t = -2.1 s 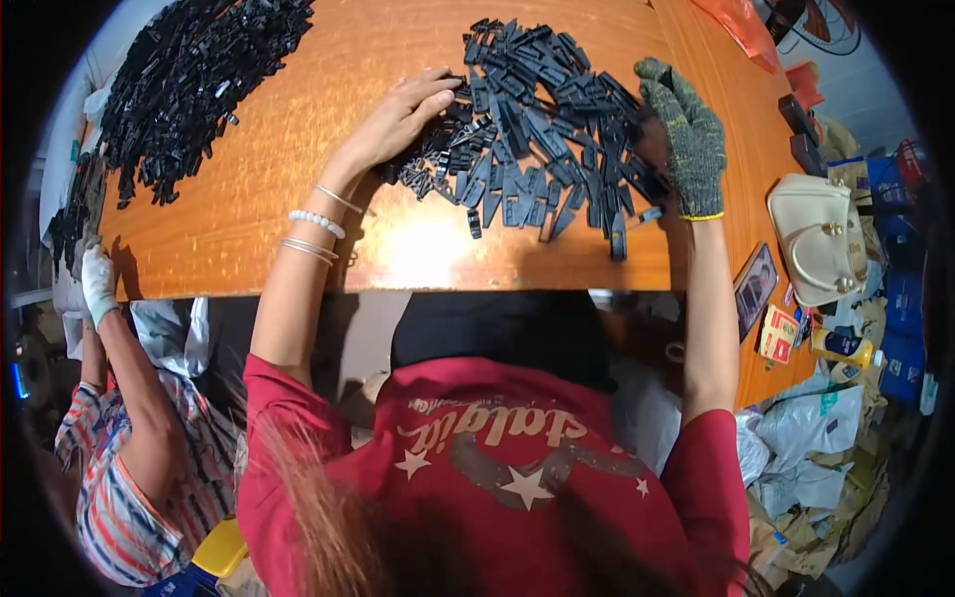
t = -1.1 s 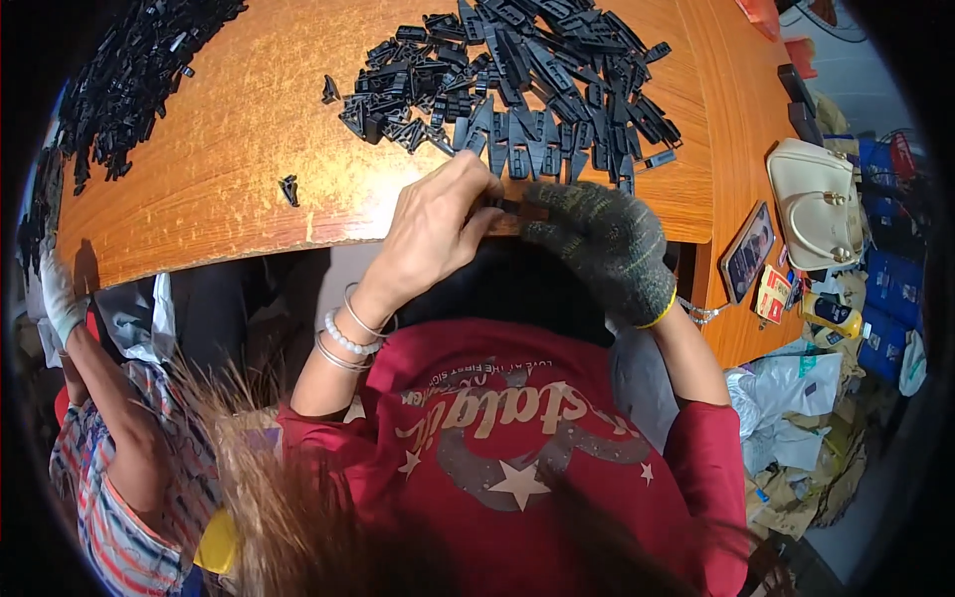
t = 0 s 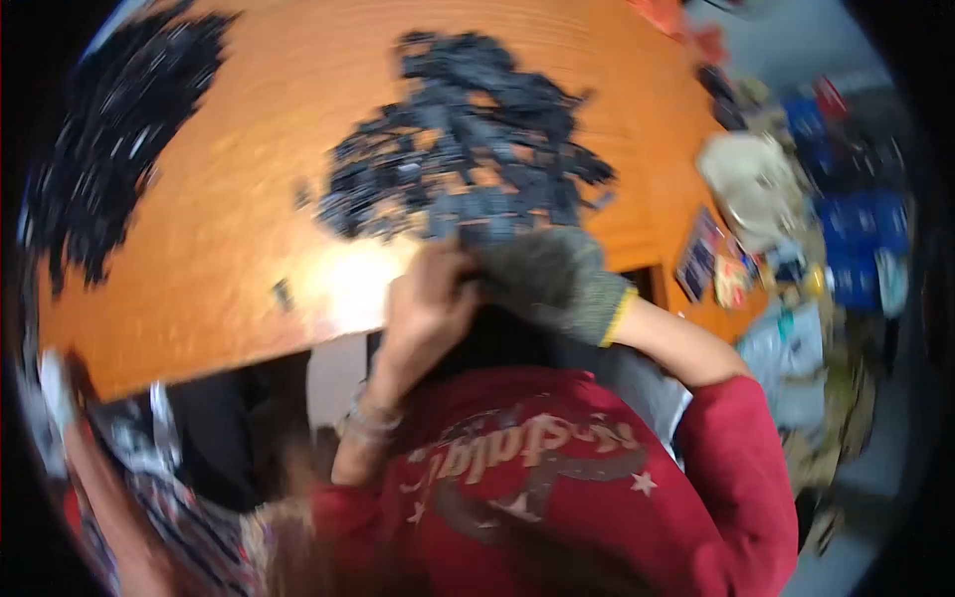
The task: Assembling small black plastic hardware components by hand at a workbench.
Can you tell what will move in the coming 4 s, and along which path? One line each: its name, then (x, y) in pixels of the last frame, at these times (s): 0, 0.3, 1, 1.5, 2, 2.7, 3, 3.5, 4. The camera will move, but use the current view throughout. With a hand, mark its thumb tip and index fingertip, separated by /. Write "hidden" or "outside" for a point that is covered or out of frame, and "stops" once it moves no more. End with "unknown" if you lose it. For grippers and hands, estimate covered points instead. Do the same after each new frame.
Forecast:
long black plastic housing: (484, 292) (470, 325) hidden hidden hidden hidden hidden hidden hidden
left hand: (472, 289)/(468, 267) (448, 332)/(446, 310) (487, 314)/(470, 299) (447, 268)/(440, 264) (446, 250)/(435, 234) (302, 258)/(359, 232) (285, 265)/(350, 225) (256, 282)/(310, 184) (336, 261)/(267, 190)
right hand: (487, 296)/(476, 263) (505, 347)/(491, 312) (512, 343)/(497, 307) (547, 310)/(532, 301) (496, 322)/(486, 307) (500, 358)/(480, 350) (502, 354)/(478, 347) (513, 345)/(511, 341) (501, 341)/(478, 340)

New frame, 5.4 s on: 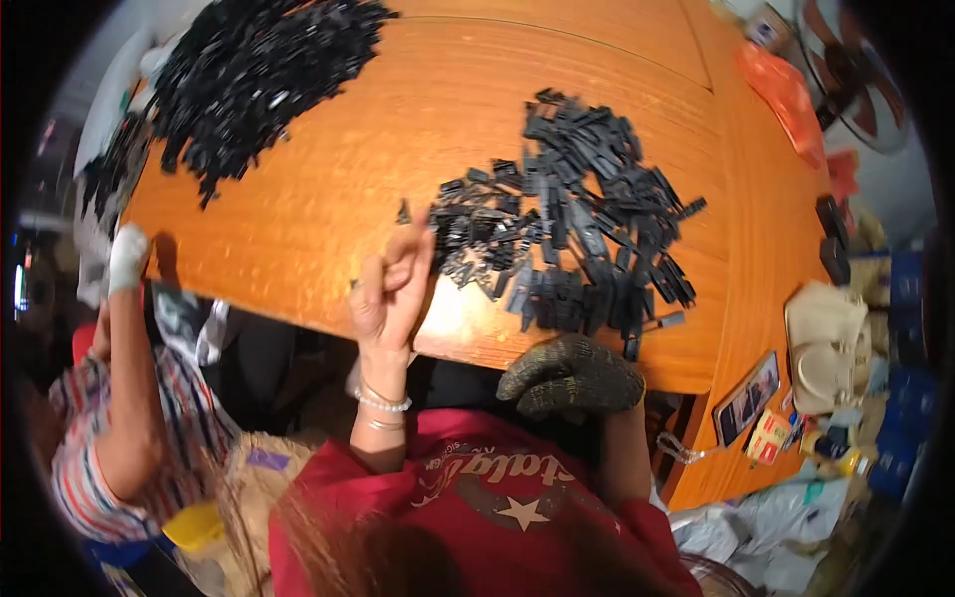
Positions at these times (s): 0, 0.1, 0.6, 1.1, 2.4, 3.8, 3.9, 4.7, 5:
small black triangular clip: hidden hidden hidden hidden hidden hidden hidden (481, 295) (484, 319)
long black plastic housing: hidden hidden hidden hidden hidden (518, 334) (518, 336) (554, 324) (534, 326)
left hand: (391, 270)/(370, 299) (357, 281)/(344, 309) (338, 267)/(321, 290) (339, 273)/(320, 292) (473, 300)/(483, 276) (509, 354)/(497, 358) (510, 358)/(497, 362) (478, 310)/(482, 296) (480, 336)/(479, 328)
right hand: (526, 410)/(506, 397) (514, 412)/(490, 395) (497, 403)/(482, 397) (490, 414)/(472, 399) (532, 374)/(523, 356) (519, 372)/(535, 328) (517, 375)/(533, 329) (565, 352)/(567, 323) (554, 353)/(555, 329)

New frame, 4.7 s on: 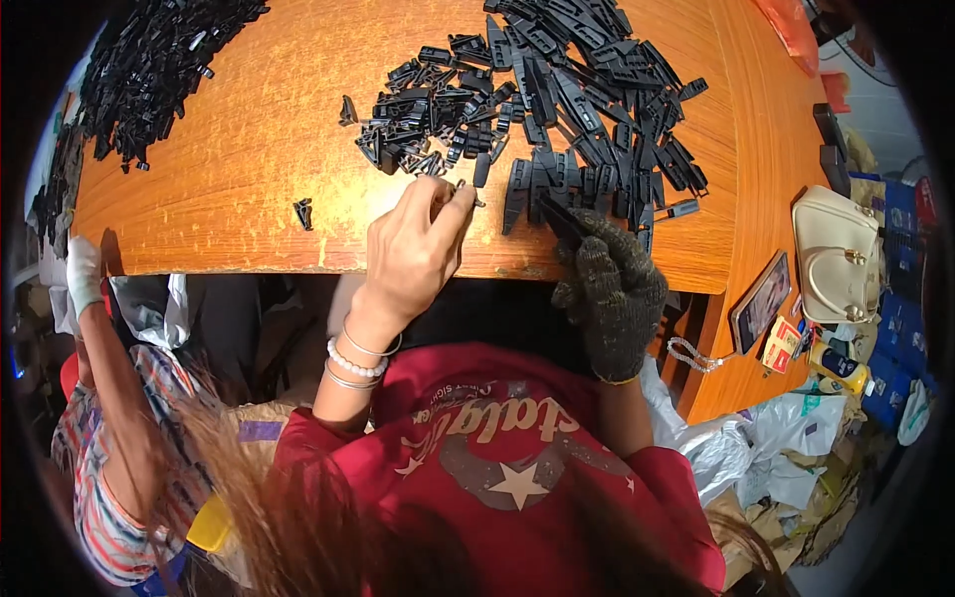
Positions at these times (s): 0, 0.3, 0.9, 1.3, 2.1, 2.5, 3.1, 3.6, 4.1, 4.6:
small black triangular clip: (467, 193) (473, 221) (470, 222) (506, 244) (513, 249) (510, 250) (491, 248) hidden hidden hidden
long black plastic housing: (560, 221) (535, 225) (531, 246) (531, 252) (525, 250) (523, 250) (519, 250) (555, 290) (761, 346) hidden
left hand: (465, 210)/(469, 193) (469, 242)/(468, 231) (476, 239)/(468, 213) (492, 254)/(493, 236) (503, 259)/(502, 238) (495, 260)/(496, 245) (491, 264)/(489, 242) (545, 290)/(538, 273) (531, 245)/(527, 249) (504, 233)/(492, 235)
right hand: (575, 254)/(574, 220) (562, 256)/(560, 228) (534, 284)/(535, 237) (545, 280)/(547, 239) (548, 281)/(547, 254) (540, 277)/(546, 263) (547, 271)/(549, 241) (554, 322)/(565, 277) (798, 364)/(784, 335) (745, 440)/(739, 446)

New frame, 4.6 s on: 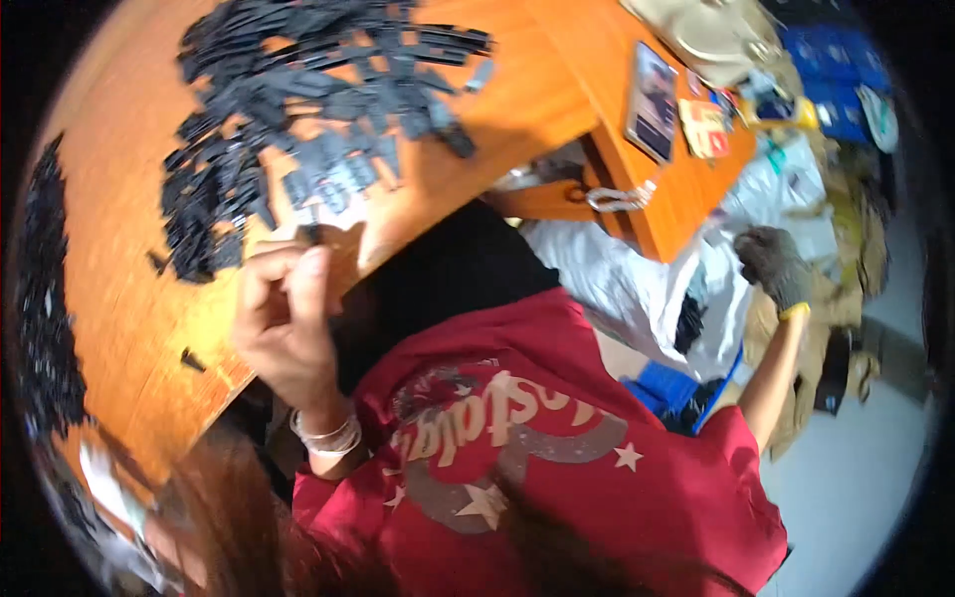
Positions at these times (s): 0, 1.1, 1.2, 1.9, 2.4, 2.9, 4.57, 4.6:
small black triangular clip: (193, 360) (192, 352) (195, 347) (339, 244) (344, 246) hidden hidden hidden
long black plastic housing: (309, 236) (380, 219) (373, 214) (377, 216) (372, 224) hidden hidden hidden
left hand: (316, 251)/(307, 262) (207, 342)/(192, 352) (214, 328)/(199, 337) (352, 250)/(331, 238) (355, 255)/(338, 240) (370, 253)/(348, 243) (350, 229)/(329, 231) (341, 221)/(313, 224)
right hand: (740, 241)/(738, 250) (397, 244)/(375, 203) (393, 241)/(367, 198) (398, 232)/(377, 199) (389, 233)/(385, 206) (391, 245)/(384, 227) (389, 242)/(360, 192) (390, 234)/(363, 183)

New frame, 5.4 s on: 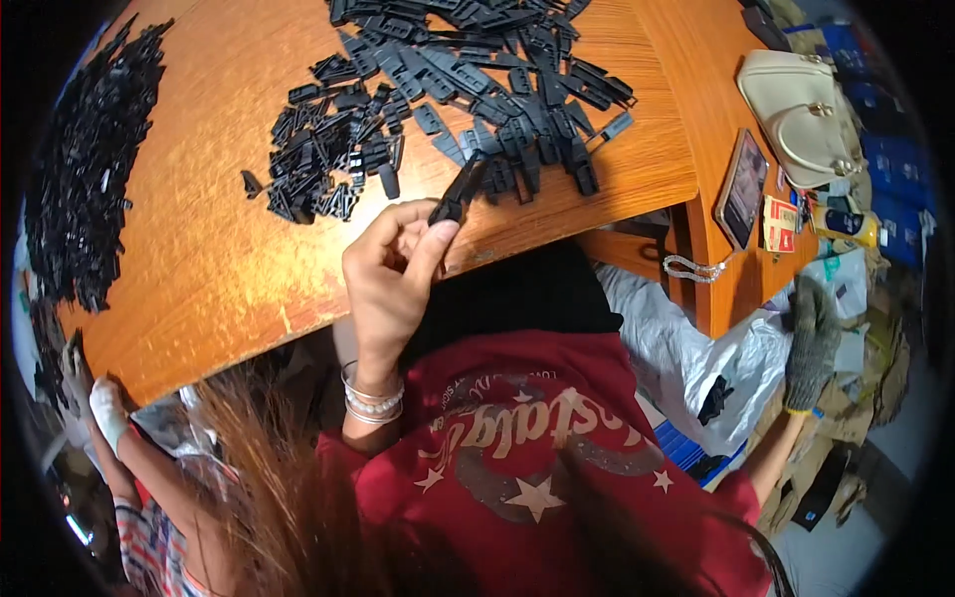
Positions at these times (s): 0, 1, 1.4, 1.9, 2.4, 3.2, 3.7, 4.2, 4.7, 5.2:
small black triangular clip: hidden (401, 170) (463, 222) (468, 224) hidden hidden hidden hidden hidden hidden
small black triangular clip: hidden hidden (414, 148) (414, 148) (414, 148) (414, 148) (414, 148) (414, 148) (460, 200) (478, 226)
long black plastic housing: (460, 190) (540, 214) (500, 222) (497, 220) (500, 234) (506, 256) hidden hidden hidden hidden
long black plastic housing: hidden hidden hidden hidden hidden (461, 153) (461, 160) (513, 221) (559, 203) (507, 224)
left hand: (448, 225)/(440, 212) (408, 176)/(386, 176) (454, 237)/(453, 210) (463, 237)/(456, 214) (465, 237)/(463, 214) (511, 262)/(499, 248) (471, 190)/(441, 185) (468, 233)/(455, 204) (451, 214)/(453, 192) (472, 237)/(472, 213)
right hand: (807, 293)/(802, 276) (548, 245)/(537, 215) (521, 245)/(509, 207) (514, 235)/(509, 203) (509, 244)/(487, 219) (534, 278)/(517, 239) (761, 387)/(765, 379) (551, 260)/(532, 204) (563, 236)/(561, 193) (525, 240)/(512, 209)

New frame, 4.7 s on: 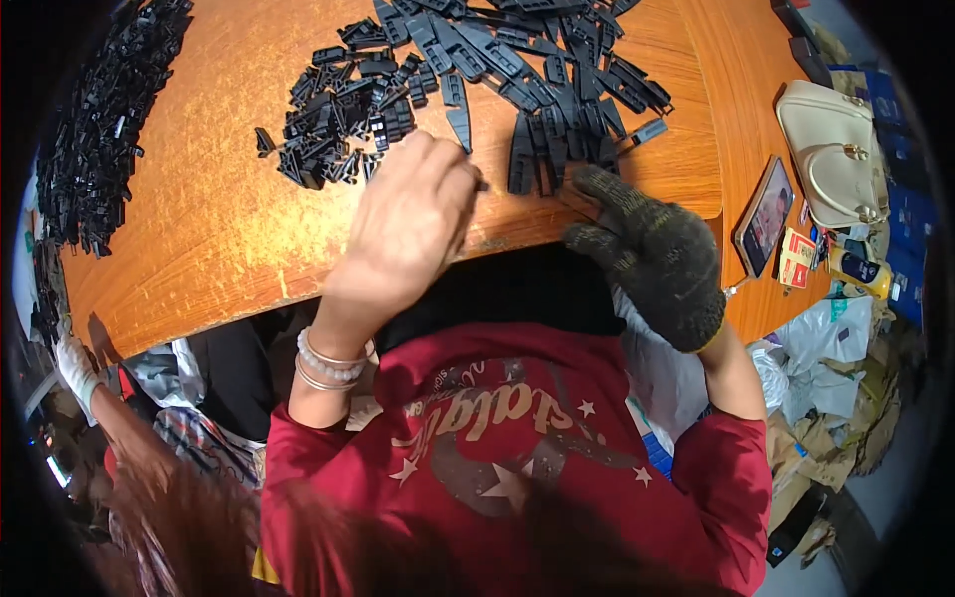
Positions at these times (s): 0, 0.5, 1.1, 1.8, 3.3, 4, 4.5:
small black triangular clip: (479, 184) (494, 213) hidden hidden hidden hidden hidden
long black plastic housing: (582, 201) (525, 215) hidden hidden hidden hidden hidden
long black plastic housing: hidden hidden hidden (477, 174) (477, 174) (556, 254) (573, 233)
pile of small black clips: (346, 116) (346, 116) (346, 116) (346, 116) (346, 116) (346, 116) (328, 109)
left hand: (467, 197)/(473, 174) (487, 224)/(490, 199) (516, 234)/(515, 214) (498, 237)/(481, 216) (504, 241)/(493, 255) (551, 275)/(541, 249) (433, 101)/(400, 63)
right hand: (581, 236)/(585, 191) (541, 234)/(532, 201) (562, 225)/(571, 214) (535, 249)/(531, 212) (534, 276)/(522, 225) (725, 336)/(736, 302) (567, 263)/(547, 231)

